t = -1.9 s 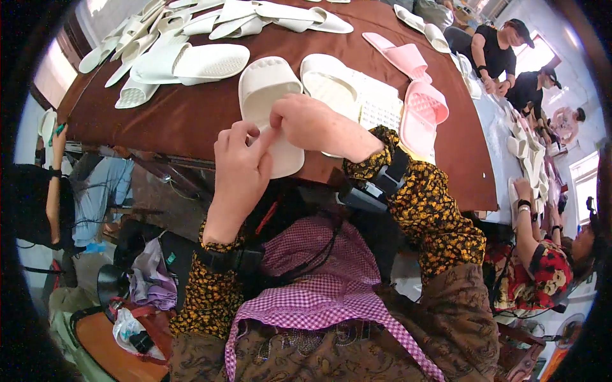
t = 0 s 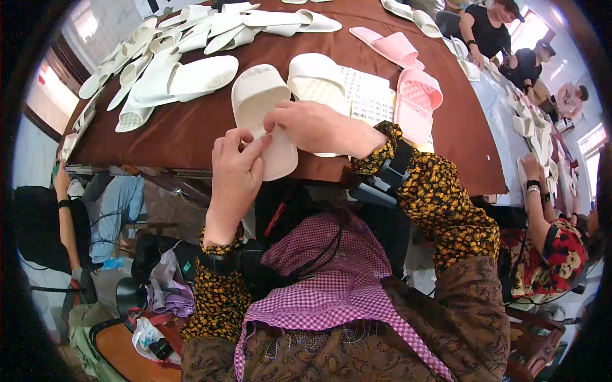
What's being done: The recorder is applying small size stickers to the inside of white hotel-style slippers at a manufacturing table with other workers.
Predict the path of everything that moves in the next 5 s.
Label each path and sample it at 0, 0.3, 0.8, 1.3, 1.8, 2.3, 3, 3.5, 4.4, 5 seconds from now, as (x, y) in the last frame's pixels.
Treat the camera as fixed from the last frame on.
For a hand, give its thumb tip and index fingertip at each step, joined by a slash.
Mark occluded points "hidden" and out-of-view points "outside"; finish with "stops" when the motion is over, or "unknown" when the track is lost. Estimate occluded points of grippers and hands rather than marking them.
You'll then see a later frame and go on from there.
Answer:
white slipper: (264, 119) (264, 119) (262, 120) (263, 119) (265, 121) (264, 119) (264, 117) (267, 97) (425, 40) (466, 109)
white slipper: (318, 91) (318, 91) (318, 91) (318, 91) (318, 91) (318, 91) (318, 91) (309, 62) (438, 25) (482, 110)
white slipper: (164, 83) (164, 83) (164, 83) (164, 83) (164, 83) (164, 83) (164, 83) (164, 83) (165, 90) (188, 93)
white slipper: (203, 76) (203, 76) (203, 76) (203, 76) (203, 76) (203, 76) (203, 76) (203, 76) (206, 80) (225, 65)
left hand: (255, 155)/(266, 138) (255, 155)/(265, 138) (254, 153)/(263, 134) (253, 151)/(260, 130) (258, 155)/(265, 134) (245, 151)/(240, 139) (255, 164)/(259, 160) (211, 130)/(214, 124) (149, 91)/(158, 94) (158, 116)/(167, 116)
right hand: (285, 130)/(274, 127) (289, 120)/(275, 117) (295, 122)/(280, 118) (296, 120)/(281, 118) (298, 121)/(283, 120) (296, 125)/(280, 119) (291, 109)/(276, 97) (286, 78)/(290, 79) (452, 25)/(450, 23) (485, 98)/(484, 101)

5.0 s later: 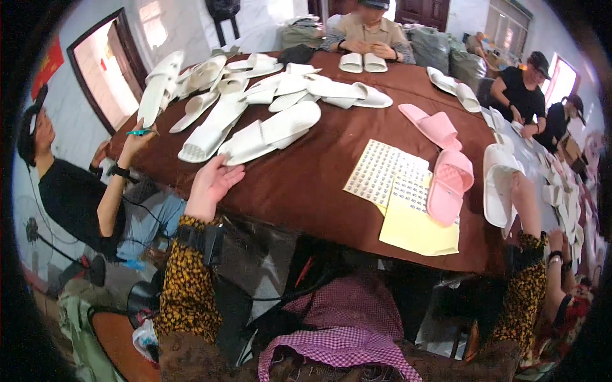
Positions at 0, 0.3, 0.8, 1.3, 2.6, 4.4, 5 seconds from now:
white slipper: (497, 186) (489, 195) (489, 190) stops
white slipper: (512, 186) (508, 215) (516, 203) (516, 203) (516, 203) (516, 203) hidden
white slipper: (252, 141) (255, 139) (262, 140) (306, 165) (339, 168) (308, 183) (307, 191)
white slipper: (289, 124) (292, 124) (307, 126) (365, 170) (405, 184) (363, 189) (354, 168)
left hand: (222, 155)/(230, 156) (222, 150)/(231, 153) (231, 148)/(240, 148) (252, 163)/(269, 164) (299, 119)/(292, 111) (305, 209)/(303, 190) (296, 204)/(278, 177)
right hand: (516, 174)/(515, 177) (510, 185)/(510, 184) (470, 166)/(468, 152) (423, 172)/(400, 147) (448, 125)/(437, 127) (382, 169)/(370, 149) (425, 184)/(417, 180)

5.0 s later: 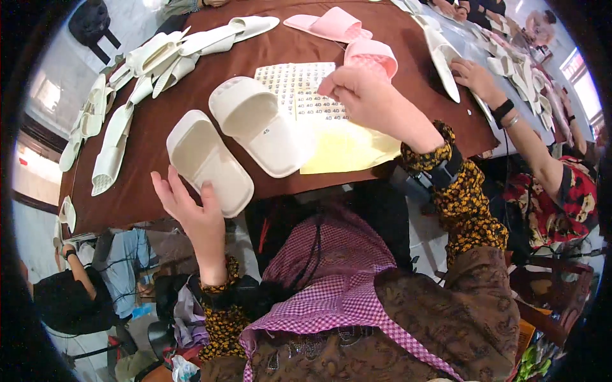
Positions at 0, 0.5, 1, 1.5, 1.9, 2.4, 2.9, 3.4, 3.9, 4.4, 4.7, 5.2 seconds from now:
small size sticker: hidden hidden hidden hidden hidden hidden (329, 115) (319, 107) (220, 169) stops
left hand: (202, 183)/(171, 167) (324, 156)/(318, 131) (326, 155)/(320, 131) unknown
right hand: (332, 91)/(322, 91) (334, 120)/(331, 115) (334, 119)/(330, 114) (334, 120)/(329, 115) (334, 118)/(330, 113) (336, 118)/(331, 112) (338, 113)/(334, 111) (332, 99)/(322, 97) (223, 155)/(220, 160) (218, 162)/(219, 160) (218, 161)/(217, 158) (217, 156)/(209, 155)

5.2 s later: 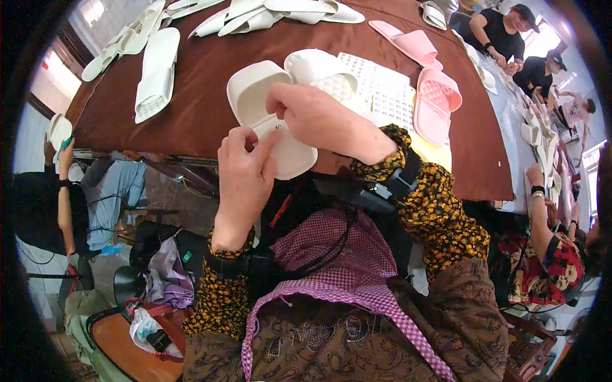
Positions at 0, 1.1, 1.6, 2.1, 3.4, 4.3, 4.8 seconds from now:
white slipper: (270, 119) (269, 117) (269, 118) (269, 113) (476, 66) (493, 105) (493, 105)
white slipper: (323, 82) (323, 82) (329, 102) (348, 86) (472, 141) (484, 118) (484, 118)
left hand: (265, 155)/(275, 134) (263, 151)/(270, 129) (271, 162)/(276, 168) (276, 161)/(279, 156) (442, 157)/(441, 142) (438, 171)/(434, 154) (467, 212)/(457, 211)
right hand: (286, 113)/(276, 109) (310, 153)/(297, 147) (336, 78)/(313, 53) (347, 61)/(350, 25) (493, 137)/(466, 138) (506, 134)/(499, 129) (401, 255)/(404, 180)

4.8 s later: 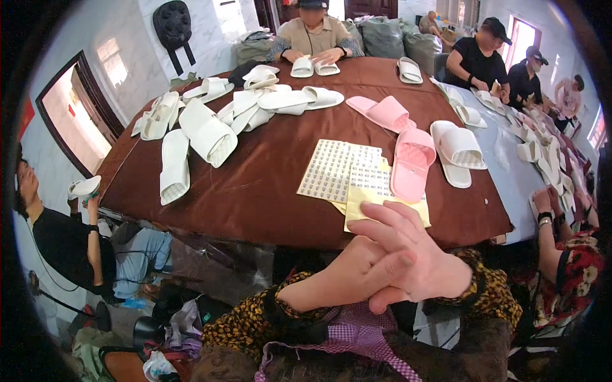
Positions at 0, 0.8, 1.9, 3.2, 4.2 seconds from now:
white slipper: (208, 132) (212, 128) (312, 182) (348, 159) (330, 161)
white slipper: hidden hidden (204, 125) (204, 125) (187, 120)
left hand: (408, 258)/(412, 259) (244, 159)/(231, 144) (330, 229)/(325, 223) (195, 109)/(197, 121) (213, 134)/(190, 129)
right hand: (367, 303)/(353, 242) (396, 223)/(392, 210) (323, 238)/(321, 207) (409, 214)/(394, 195) (395, 215)/(381, 200)

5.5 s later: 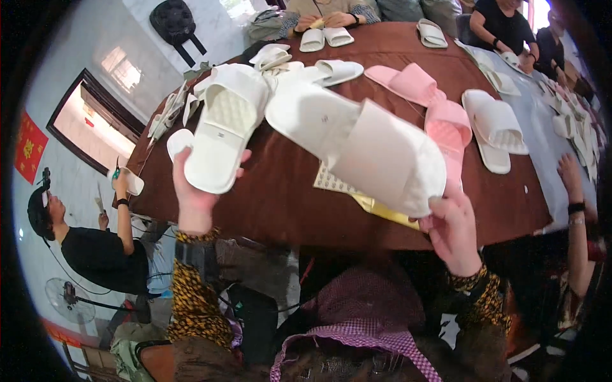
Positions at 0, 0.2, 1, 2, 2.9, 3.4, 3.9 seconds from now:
white slipper: (359, 148) (351, 130) (357, 194) (264, 165) (268, 169) (287, 167) (278, 168)
white slipper: (226, 127) (255, 168) (323, 148) (332, 193) (332, 193) (332, 193) (334, 189)
left hand: (182, 146)/(217, 126) (214, 176)/(258, 153) (263, 197)/(290, 188) (214, 207)/(230, 196) (245, 204)/(238, 192) (310, 247)/(303, 207) (300, 231)/(315, 208)
right hand: (434, 201)/(419, 177) (447, 197)/(430, 173) (450, 176)/(434, 163) (393, 188)/(376, 178) (490, 260)/(489, 250) (398, 235)/(391, 223) (358, 223)/(349, 214)

